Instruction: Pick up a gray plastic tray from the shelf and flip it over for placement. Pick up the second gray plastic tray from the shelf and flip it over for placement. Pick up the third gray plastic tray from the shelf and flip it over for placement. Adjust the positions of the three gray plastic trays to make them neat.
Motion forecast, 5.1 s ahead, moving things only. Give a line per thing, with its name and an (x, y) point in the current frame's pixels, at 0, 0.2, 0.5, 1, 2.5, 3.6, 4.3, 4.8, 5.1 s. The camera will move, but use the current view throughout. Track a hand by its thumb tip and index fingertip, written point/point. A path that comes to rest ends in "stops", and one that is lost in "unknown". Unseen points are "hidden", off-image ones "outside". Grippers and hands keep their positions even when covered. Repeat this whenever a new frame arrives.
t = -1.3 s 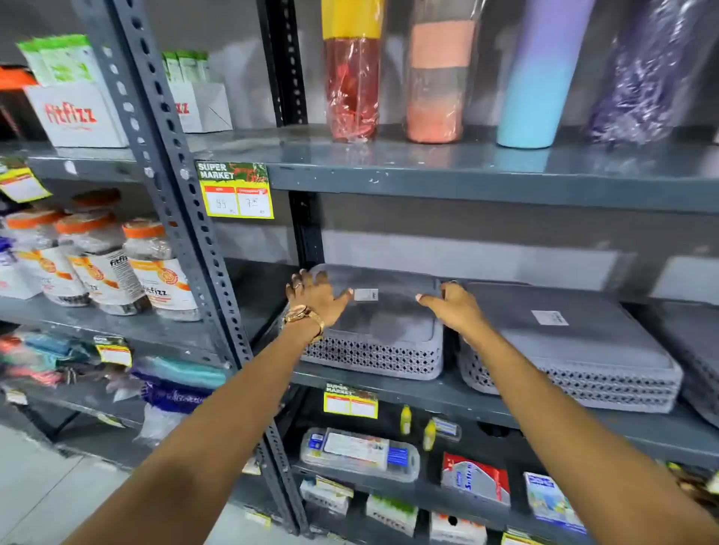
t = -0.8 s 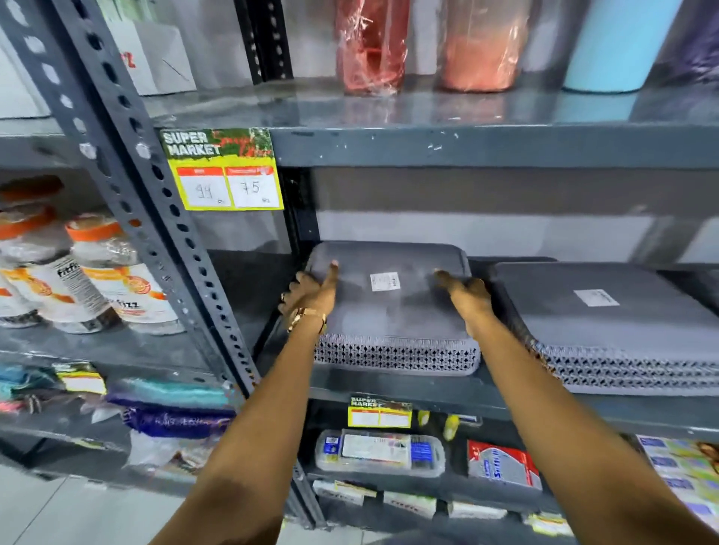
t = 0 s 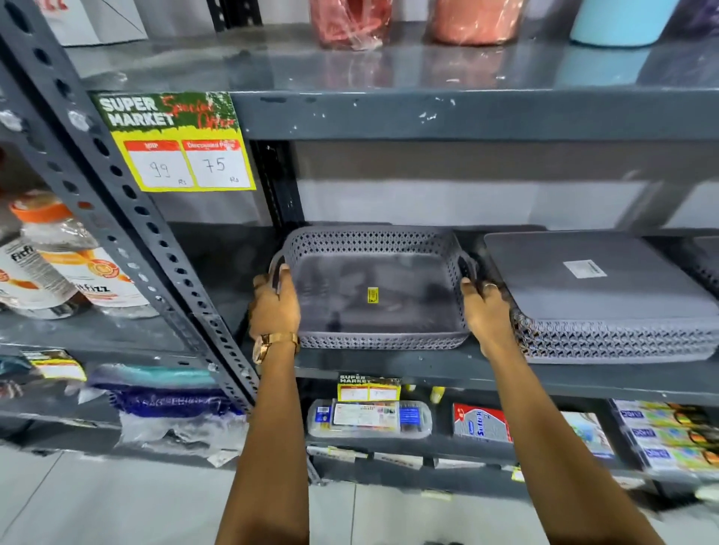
gray perforated plastic tray: (374, 288) (365, 291) (352, 288) (352, 288) (352, 288) (352, 288) (352, 288) (346, 285) (362, 273)
gray perforated plastic tray: (595, 294) (595, 294) (595, 294) (612, 276) (622, 295) (622, 295) (622, 295) (604, 296) (591, 286)
gray perforated plastic tray: (705, 261) (705, 261) (705, 261) (705, 261) outside outside outside outside outside
left hand: (283, 268)/(266, 280) (329, 267)/(287, 259) (536, 265)/(516, 260) (565, 230)/(497, 238) outside outside outside (509, 299)/(459, 291) (504, 295)/(485, 288)
right hand: (467, 279)/(467, 289) (464, 281)/(460, 296) (601, 240)/(594, 256) (689, 233)/(680, 243) outside outside outside (715, 311)/outside (696, 303)/(698, 303)

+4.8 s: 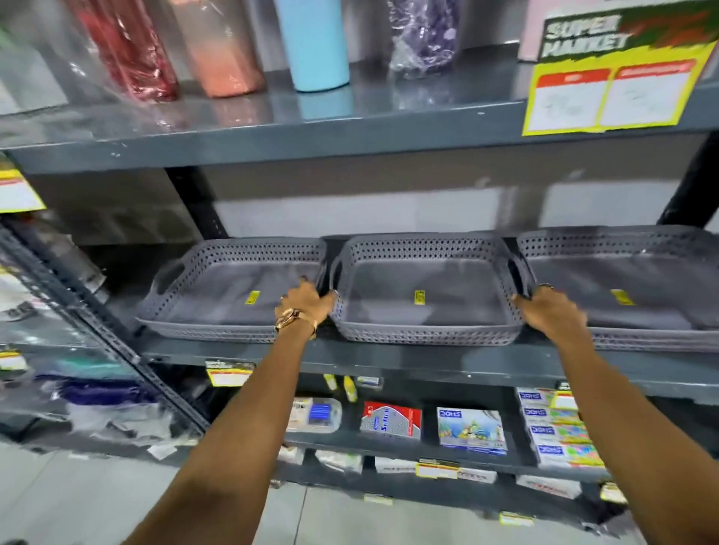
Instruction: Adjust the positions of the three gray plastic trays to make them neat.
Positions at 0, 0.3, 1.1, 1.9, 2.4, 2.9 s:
gray perforated plastic tray: (238, 289) (255, 278) (239, 306) stops
gray perforated plastic tray: (425, 289) (423, 281) (421, 309) stops
gray perforated plastic tray: (624, 288) (608, 279) (638, 308) (638, 309) (628, 310) (633, 316)
left hand: (334, 292)/(303, 288) (335, 290)/(329, 285) (325, 317)/(320, 312) (325, 309)/(320, 304) stops
right hand: (516, 298)/(535, 302) (514, 293)/(527, 294) (527, 324)/(538, 324) (526, 319)/(541, 324) stops

